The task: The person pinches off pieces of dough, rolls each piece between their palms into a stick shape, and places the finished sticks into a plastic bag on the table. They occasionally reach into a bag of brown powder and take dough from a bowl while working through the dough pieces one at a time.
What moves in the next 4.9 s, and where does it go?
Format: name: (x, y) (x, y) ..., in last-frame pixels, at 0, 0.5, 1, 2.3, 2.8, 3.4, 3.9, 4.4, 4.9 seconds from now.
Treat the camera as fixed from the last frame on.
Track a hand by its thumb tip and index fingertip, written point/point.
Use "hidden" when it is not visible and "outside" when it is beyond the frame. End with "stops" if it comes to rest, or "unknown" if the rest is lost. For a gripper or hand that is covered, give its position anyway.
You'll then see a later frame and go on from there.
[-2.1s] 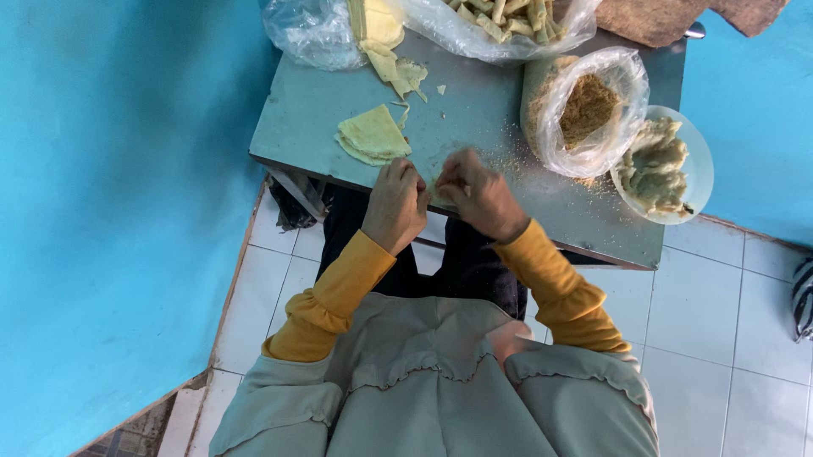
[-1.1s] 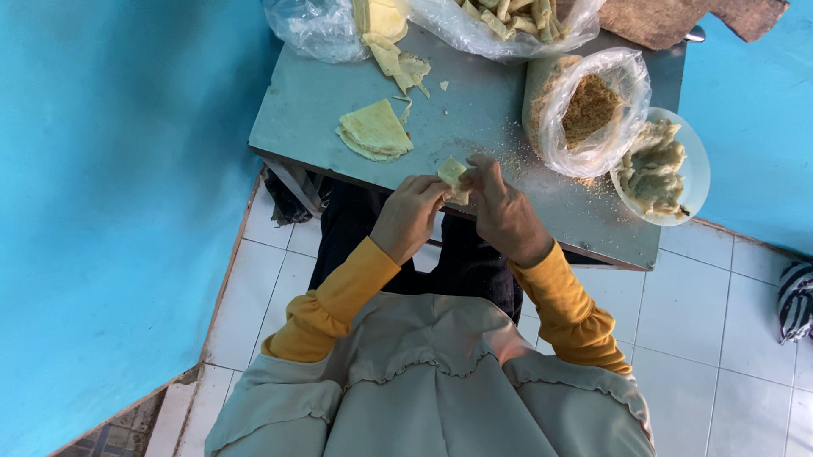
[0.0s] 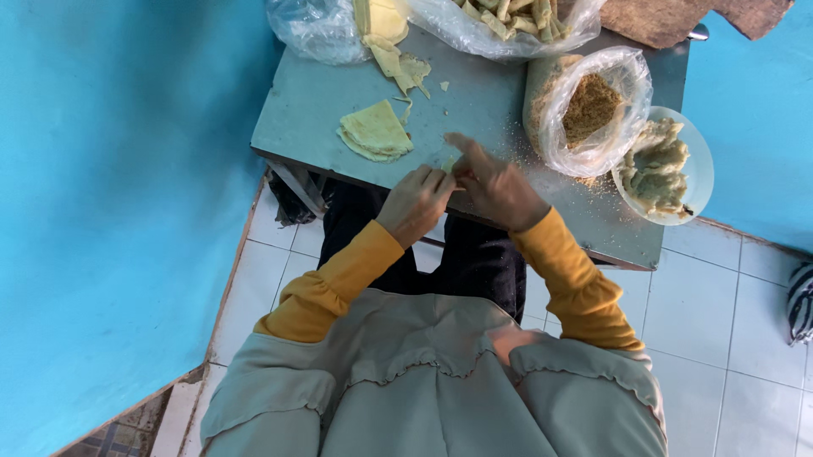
thin yellow dough wrapper: hidden hidden hidden hidden (351, 127) (440, 137) (473, 218) (470, 221) (460, 224)
left hand: (447, 191)/(447, 183) (442, 184)/(431, 176) (425, 192)/(425, 185) (332, 124)/(334, 91) (335, 142)/(300, 94) (351, 154)/(326, 118) (478, 222)/(472, 208) (476, 220)/(484, 217) (451, 226)/(466, 218)
right hand: (459, 177)/(454, 133) (448, 183)/(445, 133) (450, 186)/(444, 157) (440, 109)/(430, 72) (353, 125)/(357, 99) (446, 139)/(454, 98) (492, 229)/(515, 182) (493, 241)/(516, 200) (493, 233)/(521, 204)

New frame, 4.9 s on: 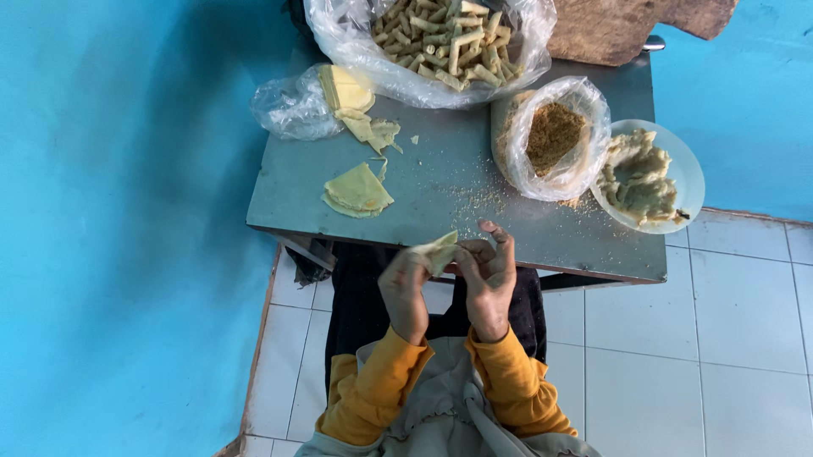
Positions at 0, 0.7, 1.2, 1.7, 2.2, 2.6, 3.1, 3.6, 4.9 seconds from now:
thin yellow dough wrapper: (437, 251) (498, 230) (438, 221) (446, 224) (446, 224) (446, 224) (441, 225) stops
thin yellow dough wrapper: hidden (378, 203) (362, 180) stops
left hand: (418, 254)/(432, 245) (358, 193)/(360, 197) (426, 243)/(420, 227) (435, 242)/(430, 228) (427, 244)/(424, 230) (426, 241)/(423, 229) (423, 243)/(420, 229) (417, 245)/(415, 230) (416, 244)/(402, 217)
right hand: (458, 255)/(479, 224) (511, 221)/(535, 193) (554, 211)/(564, 180) (632, 231)/(626, 192) (631, 230)/(634, 203) (635, 222)/(628, 212) (450, 222)/(425, 201) (455, 233)/(429, 221) (524, 123)/(534, 99)

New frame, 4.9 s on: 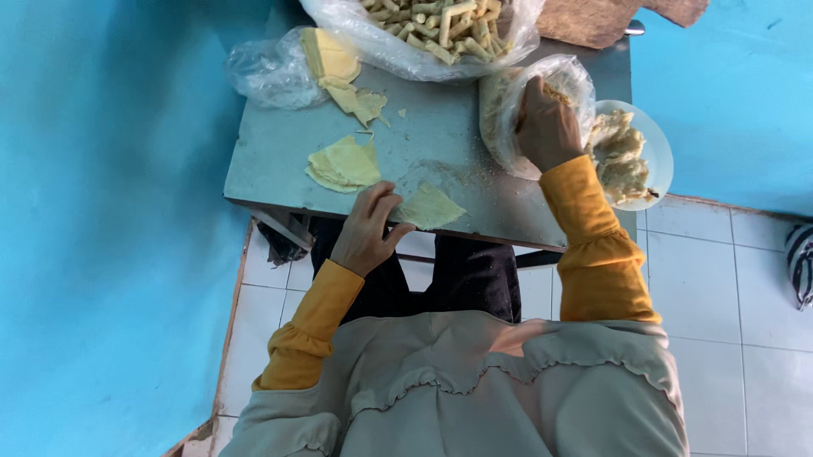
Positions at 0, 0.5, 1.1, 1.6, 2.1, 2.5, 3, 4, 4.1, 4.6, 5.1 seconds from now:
thin yellow dough wrapper: (431, 208) (431, 208) (425, 206) (423, 203) (424, 202) (421, 195) (421, 194) (416, 191) (411, 181) hidden hidden
left hand: (411, 227)/(397, 201) (401, 222)/(390, 213) (399, 216)/(396, 213) (412, 230)/(416, 214) (412, 208)/(413, 202) (410, 213)/(411, 202) (406, 207)/(409, 200) (410, 204)/(403, 171) (410, 189)/(394, 150) (320, 151)/(320, 126) (321, 153)/(308, 122)
right hand: (517, 109)/(529, 86) (457, 163)/(467, 142) (452, 206)/(450, 183) (444, 213)/(439, 182) (425, 201)/(420, 169) (426, 203)/(423, 182) (426, 208)/(422, 179) (431, 203)/(419, 172) (429, 201)/(415, 170) (439, 145)/(424, 116) (349, 150)/(344, 114)

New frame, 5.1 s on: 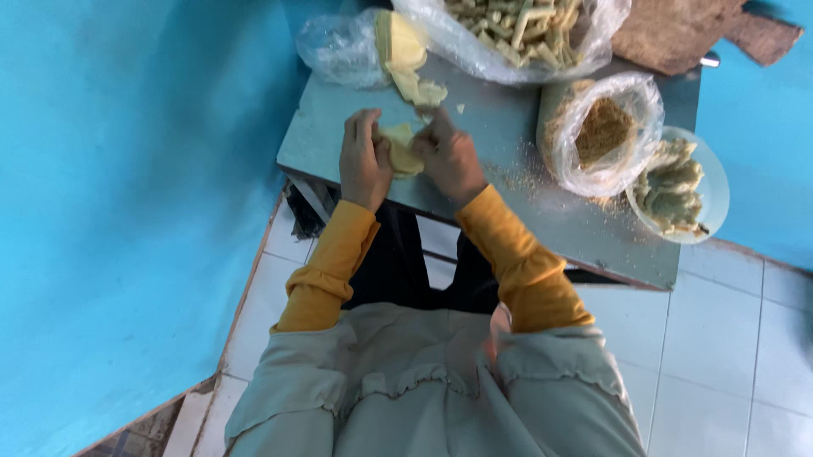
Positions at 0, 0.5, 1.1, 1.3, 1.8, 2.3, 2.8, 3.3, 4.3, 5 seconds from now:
thin yellow dough wrapper: (401, 146) (463, 198) (473, 202) (473, 202) (459, 202) (458, 201) (458, 200) (459, 205) (463, 203) (452, 197)
left hand: (385, 138)/(380, 105) (444, 223)/(444, 198) (448, 226)/(450, 212) (448, 226)/(448, 210) (442, 222)/(438, 211) (441, 220)/(439, 209) (441, 222)/(438, 210) (441, 221)/(435, 209) stops
right hand: (412, 139)/(414, 103) (490, 218)/(481, 203) (627, 243)/(640, 208) (633, 240)/(658, 212) (484, 203)/(462, 179) (490, 199)/(459, 181) (486, 222)/(463, 203) (478, 204)/(454, 180) (583, 112)/(596, 91) (456, 212)/(449, 194)

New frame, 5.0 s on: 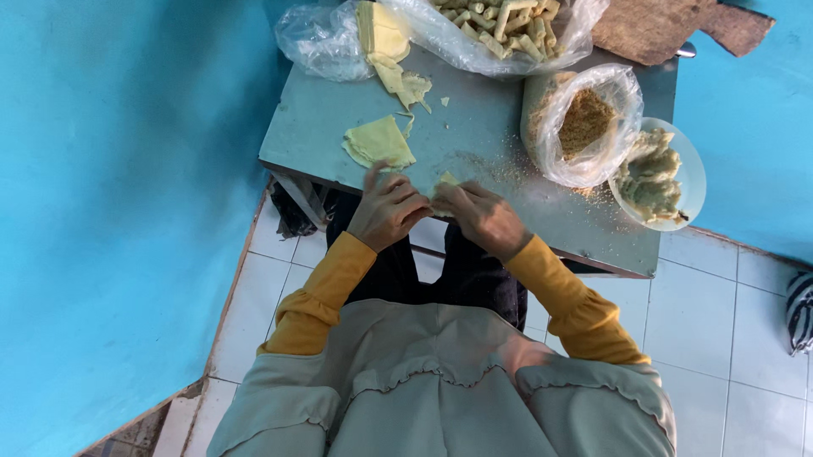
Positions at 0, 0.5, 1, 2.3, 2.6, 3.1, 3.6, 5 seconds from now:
thin yellow dough wrapper: (445, 193) (449, 197) (445, 194) (445, 187) (444, 186) (446, 172) hidden hidden
left hand: (430, 212)/(424, 206) (436, 215)/(432, 204) (434, 213)/(437, 205) (432, 199)/(431, 196) (434, 207)/(436, 186) (402, 146)/(385, 103) (359, 146)/(357, 104) (376, 140)/(354, 100)
right hand: (449, 208)/(443, 191) (478, 197)/(476, 169) (453, 217)/(456, 183) (456, 195)/(455, 173) (459, 209)/(450, 181) (472, 188)/(454, 157) (516, 93)/(515, 50) (394, 130)/(397, 100)

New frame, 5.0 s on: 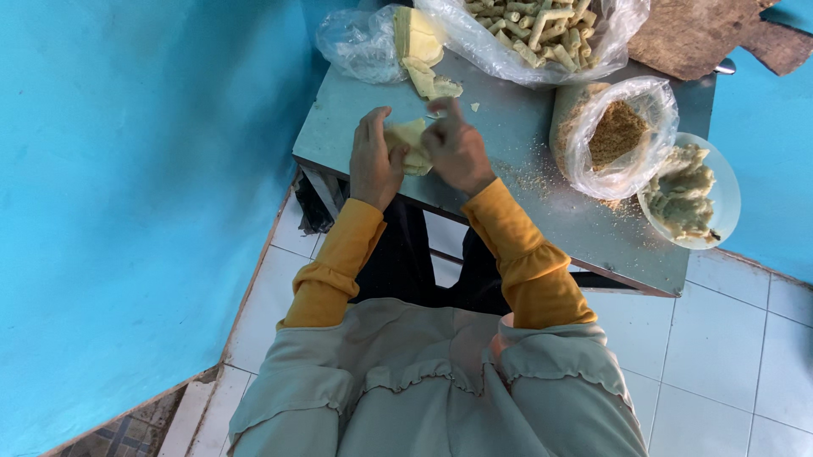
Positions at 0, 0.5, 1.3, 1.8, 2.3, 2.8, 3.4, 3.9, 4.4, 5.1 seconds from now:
thin yellow dough wrapper: (408, 140) (476, 192) (484, 206) (484, 206) (484, 206) (468, 203) (475, 204) (481, 206) (481, 206) (471, 199)
left hand: (407, 143)/(389, 103) (445, 205)/(448, 177) (462, 220)/(460, 215) (462, 221)/(459, 216) (460, 219)/(457, 214) (458, 220)/(455, 213) (459, 219)/(454, 213) (461, 220)/(455, 214) (458, 219)/(452, 211) (454, 215)/(449, 209)
right hand: (424, 134)/(430, 105) (497, 216)/(482, 184) (625, 217)/(641, 185) (637, 250)/(647, 205) (575, 229)/(573, 207) (491, 209)/(487, 191) (497, 206)/(488, 199) (613, 138)/(630, 101) (637, 111)/(663, 74) (491, 221)/(492, 193)

